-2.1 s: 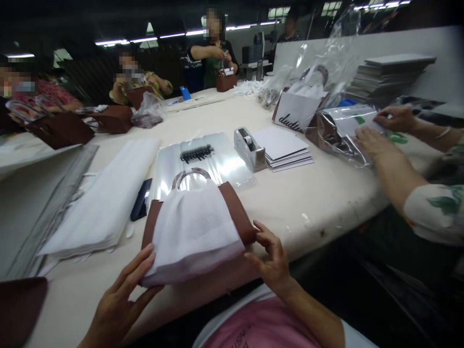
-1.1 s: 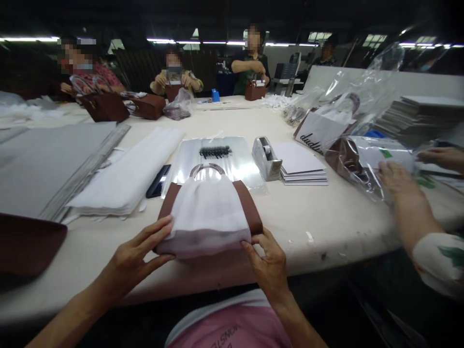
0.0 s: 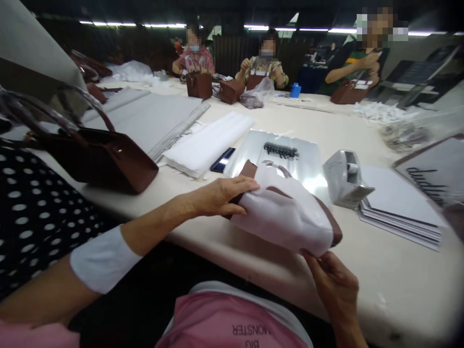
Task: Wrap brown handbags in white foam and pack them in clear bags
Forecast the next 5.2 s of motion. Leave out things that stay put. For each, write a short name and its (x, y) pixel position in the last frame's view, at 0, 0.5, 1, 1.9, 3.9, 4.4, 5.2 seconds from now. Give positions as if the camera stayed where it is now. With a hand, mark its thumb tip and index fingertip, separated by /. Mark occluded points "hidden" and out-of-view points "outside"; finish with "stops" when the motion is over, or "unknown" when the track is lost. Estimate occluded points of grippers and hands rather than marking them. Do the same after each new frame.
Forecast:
brown handbag wrapped in white foam: (283, 211) (271, 201) (274, 199) (269, 206) hidden (266, 204) (264, 205)
piece of clear tape: hidden hidden hidden hidden (359, 192) (297, 208) (232, 221)
left hand: (244, 216)/(260, 190) (234, 232)/(244, 207) (235, 213)/(228, 196) (228, 223)/(238, 219) unknown
right hand: (305, 256)/(308, 255) (273, 230)/(273, 204) (255, 197)/(245, 187) (284, 262)/(277, 248) (366, 186)/(361, 190) (309, 199)/(296, 204) (242, 212)/(236, 220)

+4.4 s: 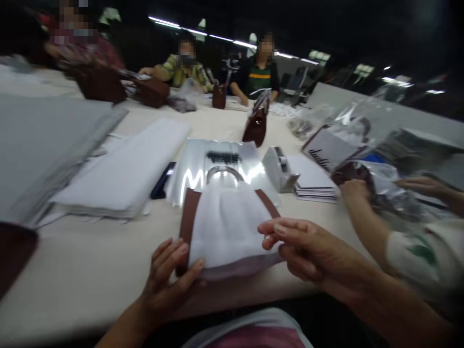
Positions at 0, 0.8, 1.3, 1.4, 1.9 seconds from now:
piece of clear tape: (262, 238) (195, 280) (199, 287) (202, 287) hidden
left hand: (195, 279)/(196, 271) (196, 286)/(198, 278) (192, 290)/(204, 281) (189, 288)/(205, 284) (188, 289)/(202, 292)
right hand: (271, 227)/(259, 231) (204, 262)/(200, 273) (202, 288)/(219, 289) (208, 295)/(218, 301) (205, 292)/(186, 277)

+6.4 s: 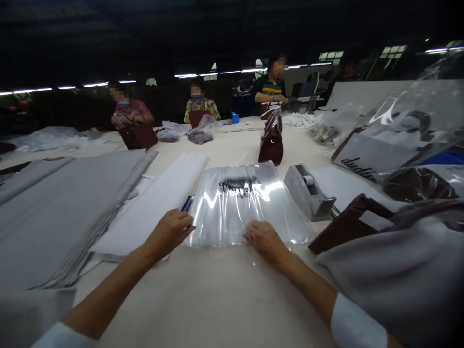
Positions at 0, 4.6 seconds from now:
brown handbag wrapped in white foam: (395, 266) (286, 307)
clear plastic bag with black logo: (243, 205) (207, 216)
left hand: (195, 227)/(190, 230) (253, 217)/(243, 220)
right hand: (243, 240)/(242, 233) (370, 340)/(331, 293)

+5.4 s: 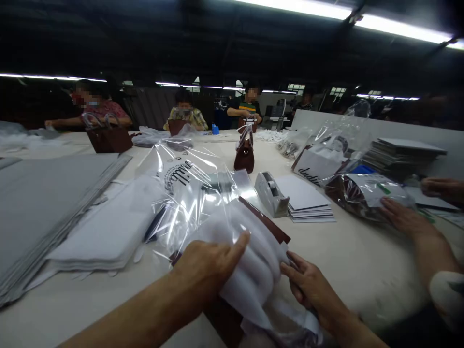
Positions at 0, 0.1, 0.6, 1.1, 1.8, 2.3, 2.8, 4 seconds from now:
brown handbag wrapped in white foam: (239, 266) (245, 265) (235, 258) (225, 254) (243, 258) hidden hidden (217, 236)
clear plastic bag with black logo: (188, 198) (200, 197) (209, 212) (209, 217) (214, 218) (220, 216) (221, 217) (210, 215)
left hand: (224, 256)/(241, 245) (221, 247)/(235, 240) (259, 246)/(267, 230) (274, 240)/(273, 241) (169, 296)/(155, 265) (179, 262)/(184, 273) (186, 278)/(194, 284) (228, 243)/(238, 224)
right hand: (279, 261)/(281, 253) (283, 261)/(286, 255) (276, 257)/(286, 241) (275, 257)/(292, 231) (273, 256)/(277, 238) unknown

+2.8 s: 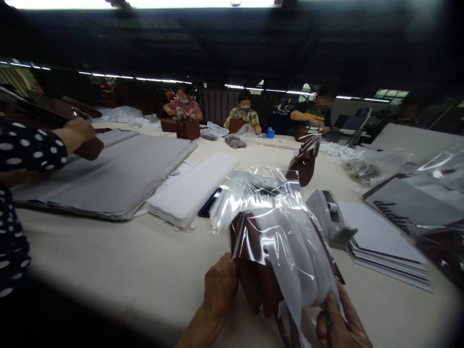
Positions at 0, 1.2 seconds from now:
left hand: (232, 257)/(235, 265) (285, 244)/(298, 231)

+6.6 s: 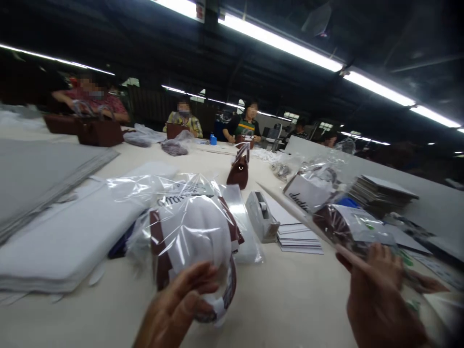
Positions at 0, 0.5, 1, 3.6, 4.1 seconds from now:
brown handbag wrapped in white foam: (194, 240) (194, 240) (194, 240) (200, 228) (206, 226)
white-faced cardboard sheet: (319, 230) (305, 331) hidden (197, 204) (198, 204)

